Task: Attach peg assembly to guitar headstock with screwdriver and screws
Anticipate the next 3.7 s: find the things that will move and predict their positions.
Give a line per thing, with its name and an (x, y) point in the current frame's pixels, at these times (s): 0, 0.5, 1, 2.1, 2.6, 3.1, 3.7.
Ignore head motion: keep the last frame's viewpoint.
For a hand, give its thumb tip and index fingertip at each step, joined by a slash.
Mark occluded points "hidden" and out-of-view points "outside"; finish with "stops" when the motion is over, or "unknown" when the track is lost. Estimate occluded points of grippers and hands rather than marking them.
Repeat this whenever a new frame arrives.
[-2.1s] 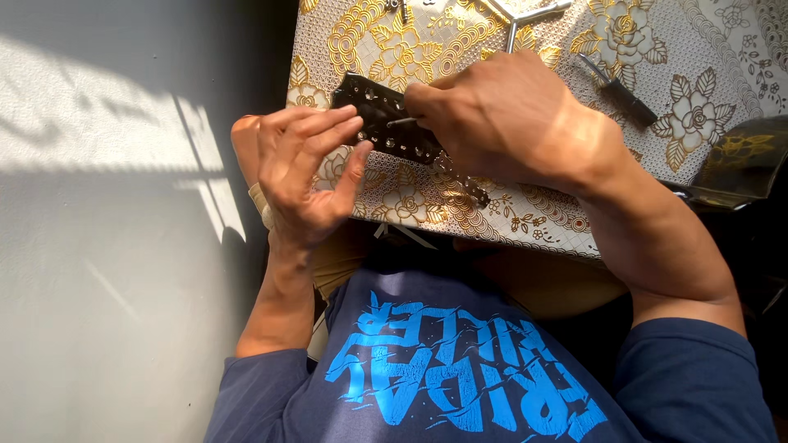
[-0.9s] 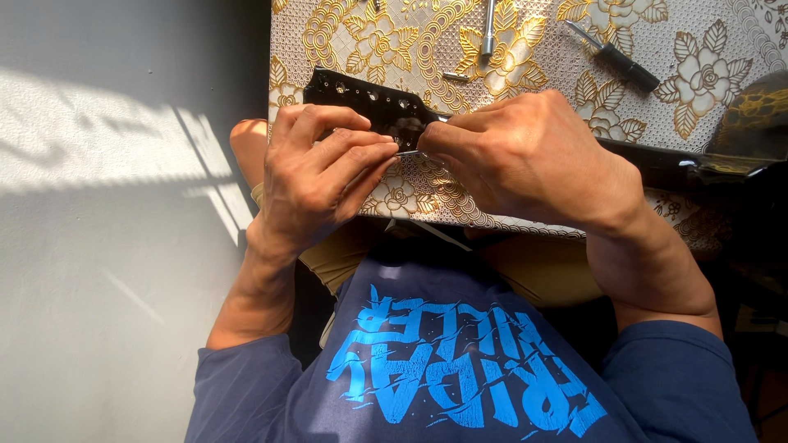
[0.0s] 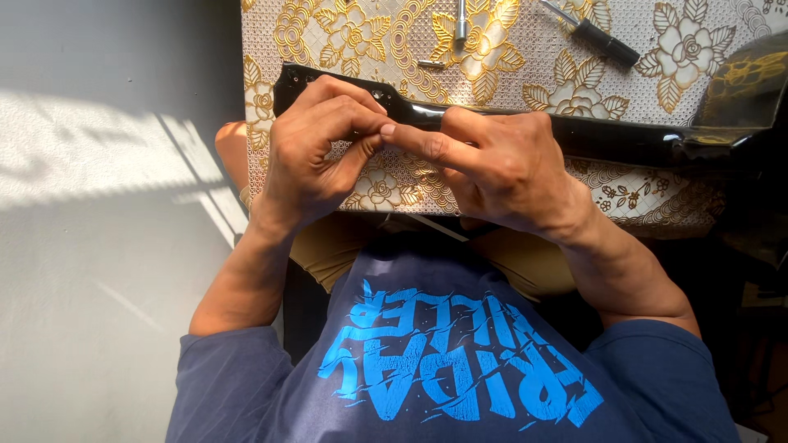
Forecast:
metal tuning peg plate: hidden (429, 156) (335, 130) hidden hidden (321, 130) (311, 128)
left hand: (388, 123)/(384, 133) (404, 128)/(405, 141) (315, 126)/(287, 92) (281, 122)/(257, 82) (269, 125)/(268, 111) (286, 122)/(279, 121) (286, 133)/(279, 108)
right hand: (451, 147)/(388, 131) (469, 122)/(430, 112) (386, 113)/(342, 119) (313, 108)/(344, 121) (289, 114)/(310, 131) (317, 103)/(295, 107) (297, 124)/(303, 111)

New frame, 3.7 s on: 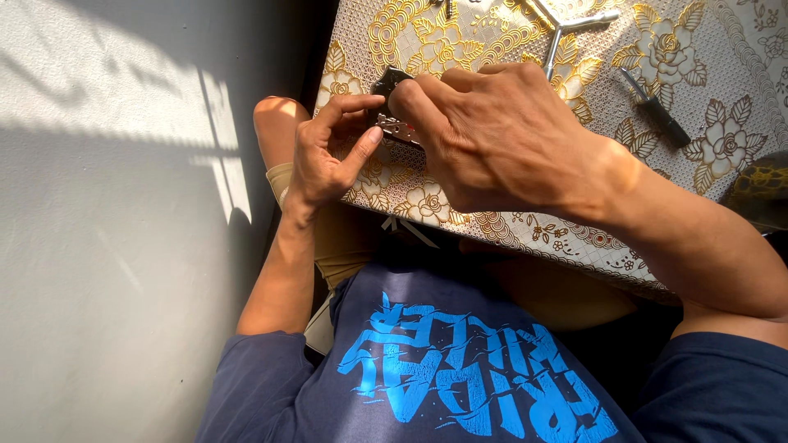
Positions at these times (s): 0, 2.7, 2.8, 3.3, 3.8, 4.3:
metal tuning peg plate: (401, 130) (418, 137) stops
left hand: (378, 130)/(380, 104) (339, 111)/(336, 83) (332, 109)/(331, 83) (451, 217)/(458, 212) (466, 203)/(468, 202) (470, 194)/(470, 193)

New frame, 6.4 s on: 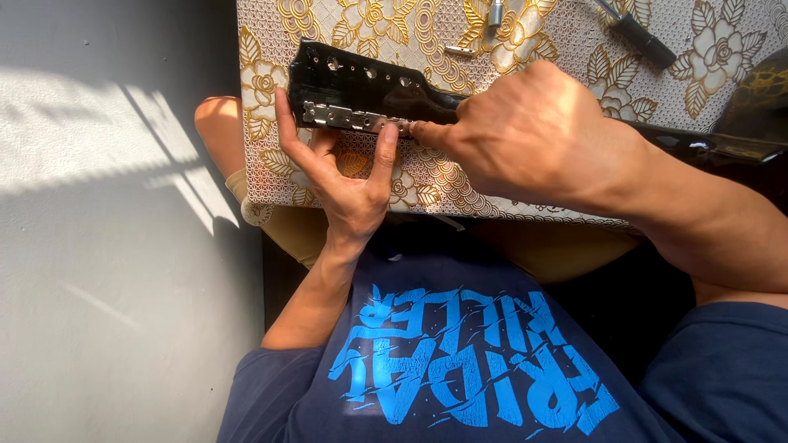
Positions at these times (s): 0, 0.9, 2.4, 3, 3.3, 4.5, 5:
metal tuning peg plate: (356, 121) (357, 118) (380, 129) (380, 129) (380, 129) (375, 118) (372, 115)
screwdriver with clear red handle: hidden hidden (462, 155) (463, 152) (501, 148) (484, 129) (478, 124)
small screw: hidden hidden (434, 156) (429, 148) (433, 143) (411, 126) (410, 124)
left hand: (389, 127)/(281, 92) (375, 122)/(283, 91) (431, 152)/(433, 148) (425, 145)/(429, 143) (428, 139)/(430, 138) (400, 129)/(405, 120) (395, 125)/(400, 114)
right hand: (464, 134)/(403, 117) (453, 129)/(463, 128) (527, 149)/(520, 161) (508, 142)/(503, 154) (466, 158)/(493, 134) (474, 137)/(490, 110) (463, 128)/(478, 106)

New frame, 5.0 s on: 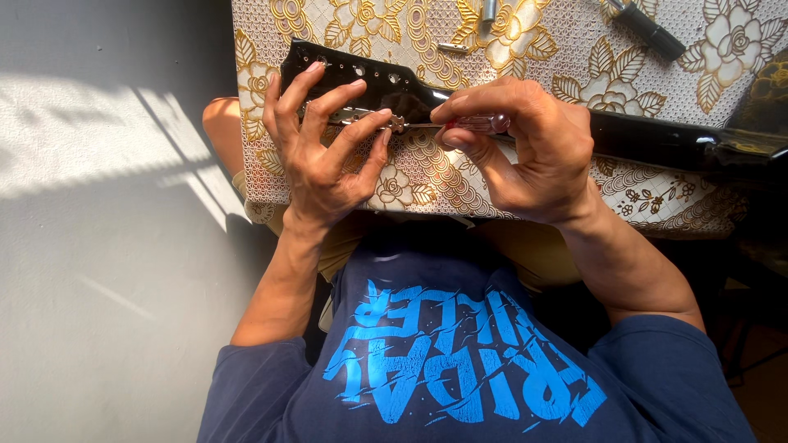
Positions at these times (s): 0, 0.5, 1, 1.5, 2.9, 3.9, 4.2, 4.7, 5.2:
metal tuning peg plate: (352, 117) (346, 116) (344, 115) (345, 116) (339, 122) (336, 122) stops
screwdriver with clear red handle: (458, 126) (446, 120) (418, 126) (433, 137) (425, 137) (399, 132) (407, 133) stops
right hand: (443, 129)/(457, 107) (432, 125)/(444, 104) (420, 138)/(427, 106) (414, 159)/(448, 139) (424, 129)/(464, 126) (427, 128)/(455, 127) (437, 128)/(465, 123) (424, 140)/(455, 130) (442, 134)/(460, 139)

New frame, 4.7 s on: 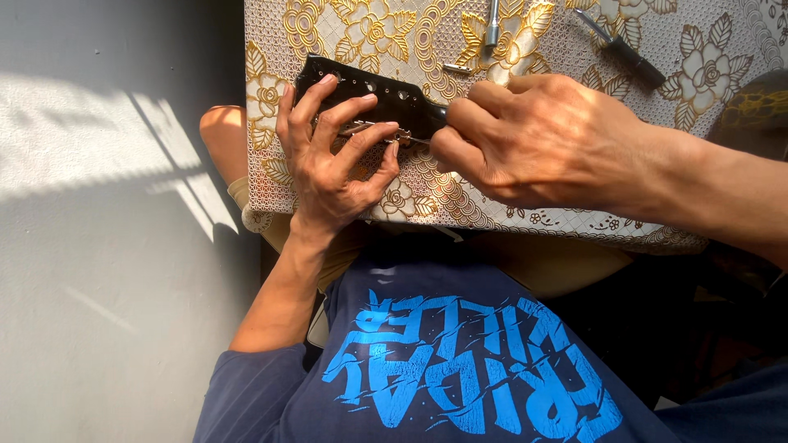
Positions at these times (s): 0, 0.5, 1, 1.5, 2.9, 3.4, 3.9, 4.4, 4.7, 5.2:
screwdriver with clear red handle: (424, 141) (424, 142) (425, 141) (451, 126) (426, 139) (428, 143) (431, 142) (452, 138) (438, 144) (448, 142)
right hand: (443, 146)/(472, 138) (458, 142)/(474, 147) (453, 145)/(477, 145) (460, 133)/(488, 134) (458, 139)/(465, 142) (447, 160)/(465, 157) (467, 151)/(469, 149) (461, 134)/(465, 123) (481, 152)/(456, 140) (478, 147)/(464, 136)

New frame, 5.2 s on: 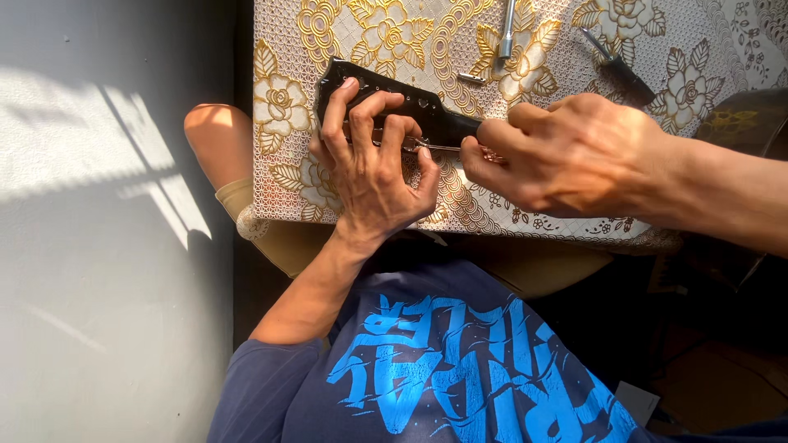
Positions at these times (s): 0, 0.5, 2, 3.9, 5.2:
screwdriver with clear red handle: (465, 150) (469, 140) (546, 36) (569, 133) (459, 214)
right hand: (496, 156)/(482, 145) (479, 137)/(489, 136) (541, 60)/(548, 48) (584, 166)/(574, 138) (483, 226)/(468, 211)

